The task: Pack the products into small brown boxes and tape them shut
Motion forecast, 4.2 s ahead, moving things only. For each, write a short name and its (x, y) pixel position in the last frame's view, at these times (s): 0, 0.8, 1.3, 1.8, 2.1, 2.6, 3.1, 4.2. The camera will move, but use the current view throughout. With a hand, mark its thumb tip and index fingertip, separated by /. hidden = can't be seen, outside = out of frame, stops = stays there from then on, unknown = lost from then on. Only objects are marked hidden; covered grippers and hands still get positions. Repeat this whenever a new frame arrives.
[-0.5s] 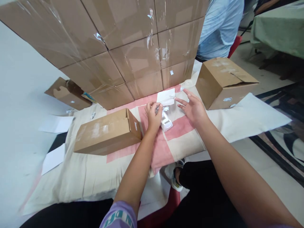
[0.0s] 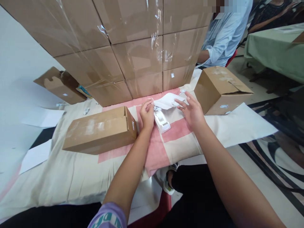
white paper sheet: (168, 101) (163, 100) (156, 93) (146, 102) (144, 99) (146, 92) (145, 92) (138, 96)
strip of clear tape: (166, 104) (157, 105) (158, 106) (158, 105) (159, 105) (158, 104) (164, 103) (168, 106)
right hand: (186, 97)/(183, 90) (162, 99)/(164, 87) (160, 101)/(161, 90) (160, 100)/(161, 88) (160, 100)/(161, 88) (161, 97)/(161, 89) (168, 100)/(168, 90) (174, 97)/(174, 93)

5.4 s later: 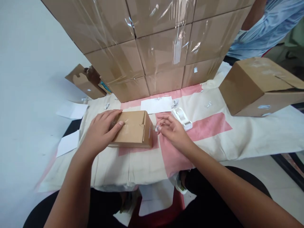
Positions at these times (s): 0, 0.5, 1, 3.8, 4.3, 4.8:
closed small brown cardboard box: (127, 129) (126, 127) (127, 128) hidden hidden (135, 127)
strip of clear tape: (157, 128) (150, 131) (150, 131) hidden hidden hidden
right hand: (158, 127)/(159, 119) (150, 131)/(151, 124) (153, 134)/(149, 130) (152, 138)/(151, 134) (152, 136)/(149, 134) (149, 140)/(153, 116)

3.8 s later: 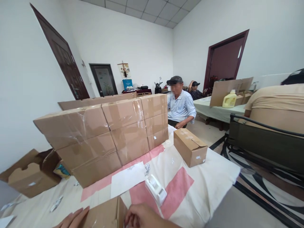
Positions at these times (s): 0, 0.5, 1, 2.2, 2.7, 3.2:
closed small brown cardboard box: hidden hidden outside (201, 150) (187, 137) (176, 130)
right hand: outside outside outside/(126, 199) (211, 167)/(221, 152) (187, 142)/(193, 137) (176, 132)/(181, 128)

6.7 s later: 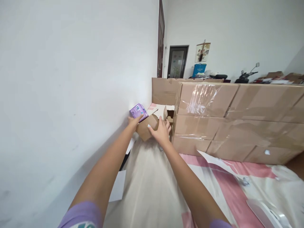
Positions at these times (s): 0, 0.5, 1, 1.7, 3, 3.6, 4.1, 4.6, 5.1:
small brown box with tabbed flaps: (148, 127) (151, 128) (149, 128) (153, 126) (152, 127) (152, 127) (152, 130) (147, 129) (183, 148)
purple tissue pack: hidden (140, 112) (142, 115) (146, 114) (146, 114) (145, 114) (144, 115) (123, 112) outside
right hand: (149, 127)/(158, 116) (151, 140)/(152, 136) (152, 141)/(152, 139) (154, 140)/(151, 137) (150, 140)/(151, 139) (152, 139)/(153, 142) (156, 140)/(157, 143) (147, 140)/(147, 141) (216, 148)/(206, 161)

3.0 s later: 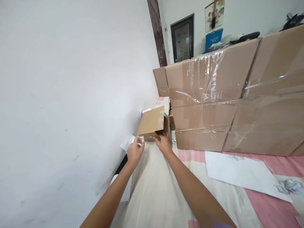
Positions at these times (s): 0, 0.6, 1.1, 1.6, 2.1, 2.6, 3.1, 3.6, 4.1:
small brown box with tabbed flaps: (154, 124) (153, 125) (154, 128) (145, 129) (147, 152) hidden hidden hidden hidden
purple tissue pack: (146, 111) (145, 112) (147, 113) (99, 120) outside outside hidden hidden hidden
left hand: (144, 142)/(142, 139) (141, 115)/(141, 112) (148, 112)/(147, 112) (97, 132)/(88, 130) outside outside unknown
right hand: (154, 138)/(156, 137) (156, 137)/(158, 139) (160, 138)/(162, 141) (145, 140)/(148, 141) (193, 164)/(196, 175) unknown

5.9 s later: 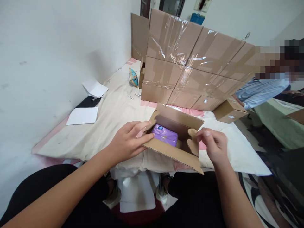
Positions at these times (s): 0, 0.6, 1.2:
left hand: (146, 141)/(154, 134) (149, 126)/(155, 112) (156, 146)/(159, 129)
right hand: (202, 132)/(195, 140) (207, 137)/(203, 129) (193, 136)/(189, 141)

